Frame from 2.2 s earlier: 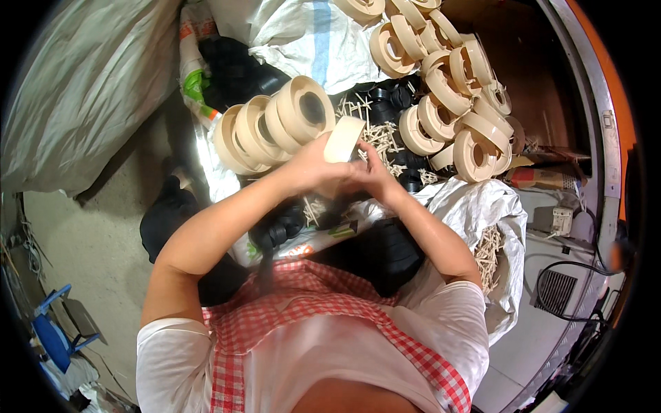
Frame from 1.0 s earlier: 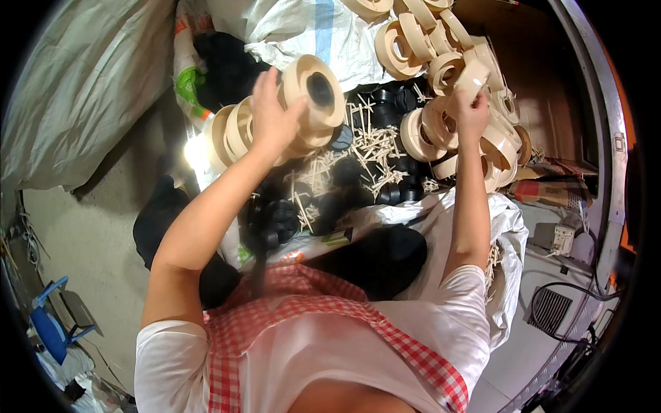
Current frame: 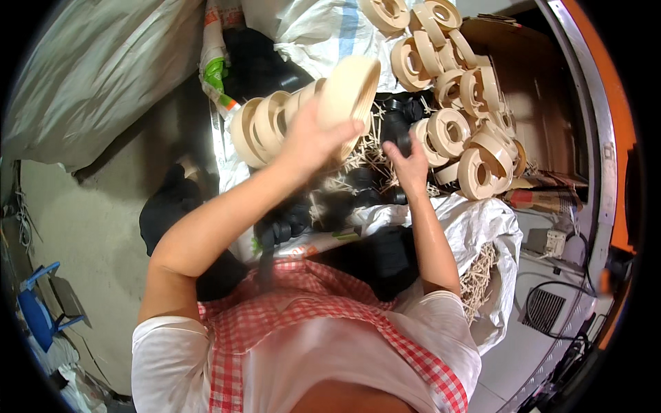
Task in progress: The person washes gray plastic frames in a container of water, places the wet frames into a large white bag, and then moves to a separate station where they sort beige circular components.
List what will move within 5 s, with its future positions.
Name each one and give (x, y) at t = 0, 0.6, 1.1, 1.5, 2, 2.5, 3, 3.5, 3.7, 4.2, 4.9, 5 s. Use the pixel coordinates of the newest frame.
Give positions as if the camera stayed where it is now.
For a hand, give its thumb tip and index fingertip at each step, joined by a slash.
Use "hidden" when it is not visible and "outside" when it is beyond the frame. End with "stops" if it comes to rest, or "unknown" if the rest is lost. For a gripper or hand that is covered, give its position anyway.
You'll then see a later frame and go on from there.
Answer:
stack of beige plastic rings: (274, 126) (274, 126) (274, 126) (274, 126) (274, 126) (302, 118) (330, 122) (587, 189) hidden hidden hidden hidden
beige plastic ring: hidden (344, 105) (344, 105) (344, 105) (344, 105) (332, 107) (353, 120) hidden hidden hidden hidden hidden
beige plastic ring: (348, 101) (364, 143) (365, 157) (355, 149) (362, 146) (350, 98) (376, 122) hidden hidden hidden hidden hidden
black plastic cap: (396, 132) hidden hidden hidden hidden (358, 90) hidden hidden hidden hidden hidden hidden
left hand: (360, 127)/(350, 96) (370, 171)/(374, 148) (364, 186)/(365, 147) (363, 173)/(369, 157) (366, 180)/(366, 156) (285, 128)/(228, 109) (283, 129)/(247, 92) unknown
right hand: (383, 147)/(402, 134) (370, 156)/(386, 147) (366, 161)/(365, 146) (361, 161)/(358, 153) (354, 173)/(377, 135) (349, 95)/(359, 82) (374, 121)/(379, 102) unknown

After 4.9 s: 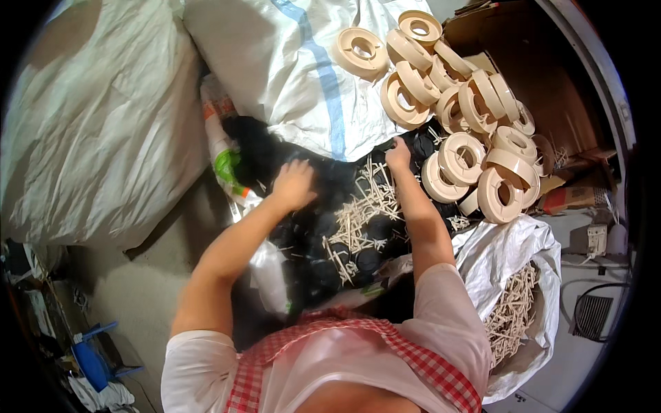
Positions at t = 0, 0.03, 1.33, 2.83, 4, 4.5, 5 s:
beige plastic ring: hidden hidden hidden hidden hidden (517, 119) (492, 166)
beige plastic ring: hidden hidden hidden hidden (358, 222) (301, 270) (301, 270)
beige plastic ring: hidden hidden hidden hidden (406, 227) (386, 240) (386, 240)
left hand: (305, 190)/(302, 164) (300, 181)/(292, 156) (314, 153)/(311, 135) (232, 186)/(222, 193) (223, 180)/(217, 192) (213, 187)/(208, 197) (218, 202)/(211, 190)
right hand: (385, 143)/(394, 131) (380, 138)/(390, 125) (380, 131)/(391, 118) (419, 89)/(434, 79) (468, 180)/(473, 163) (509, 133)/(528, 134) (477, 148)/(482, 129)

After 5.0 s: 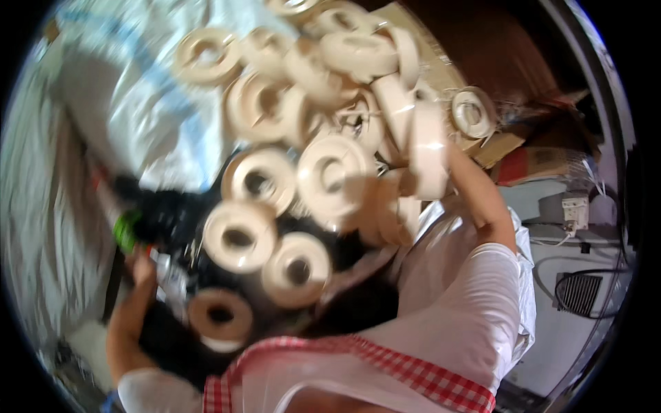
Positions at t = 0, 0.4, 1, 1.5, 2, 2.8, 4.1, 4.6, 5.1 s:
beige plastic ring: (429, 150) (372, 142) (73, 304) (62, 316) (85, 311) (117, 345) stops
beige plastic ring: (220, 318) (220, 318) (220, 318) (220, 318) (220, 318) (220, 318) (179, 308) (120, 285) (157, 293)
black plastic cap: hidden hidden hidden hidden (196, 210) (161, 290) hidden hidden hidden
left hand: (147, 250)/(138, 240) (166, 233)/(152, 220) (97, 283)/(86, 263) (84, 302)/(87, 287) (103, 282)/(98, 259) (157, 317)/(154, 287) (147, 297)/(159, 273) (119, 291)/(113, 260) (179, 325)/(152, 289)
right hand: (405, 132)/(411, 105) (417, 147)/(415, 112) (169, 216)/(176, 196) (150, 189)/(137, 172) (204, 219)/(211, 211) (172, 308)/(162, 293) (208, 333)/(188, 307) (208, 232)/(203, 215) (183, 296)/(172, 261)

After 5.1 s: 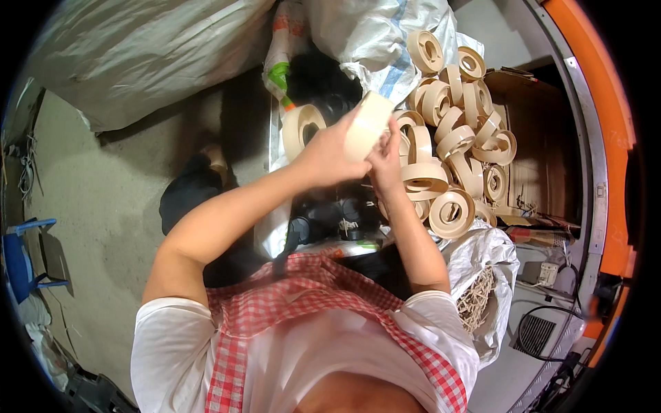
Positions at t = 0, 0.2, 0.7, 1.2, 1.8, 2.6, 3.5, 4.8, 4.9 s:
beige plastic ring: (368, 127) (348, 148) (345, 153) (347, 133) (328, 137) (327, 129) stops
beige plastic ring: (389, 147) (389, 147) (389, 147) (389, 147) (391, 150) (336, 120) (363, 136) (355, 150) (355, 150)
beige plastic ring: hidden hidden hidden hidden hidden (410, 145) (410, 145) (345, 102) (352, 106)
black plastic cap: hidden hidden hidden hidden hidden hidden hidden (378, 150) (396, 143)
left hand: (366, 162)/(368, 121) (364, 157)/(370, 137) (358, 156)/(361, 139) (358, 161)/(356, 130) (328, 131)/(322, 100) (359, 126)/(345, 103) (370, 165)/(369, 134) (364, 99)/(354, 89) (371, 112)/(362, 98)
right hand: (362, 149)/(372, 121) (351, 169)/(358, 136) (357, 174)/(356, 148) (357, 152)/(364, 137) (403, 155)/(416, 135) (364, 166)/(370, 157) (371, 155)/(380, 140) (382, 157)/(387, 151) (389, 160)/(400, 155)

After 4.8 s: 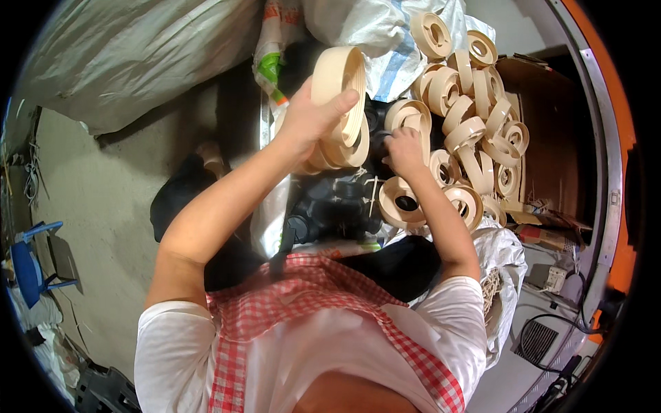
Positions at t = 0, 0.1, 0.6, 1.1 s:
beige plastic ring: (339, 95) (348, 99) (376, 139) (368, 149)
black plastic cap: (381, 144) (400, 137) (389, 158) (383, 160)
left hand: (356, 94)/(348, 80) (365, 108)/(357, 90) (385, 166)/(390, 147) (379, 168)/(383, 155)
right hand: (386, 152)/(391, 145) (392, 156)/(405, 150) (379, 171)/(394, 148) (370, 178)/(376, 155)

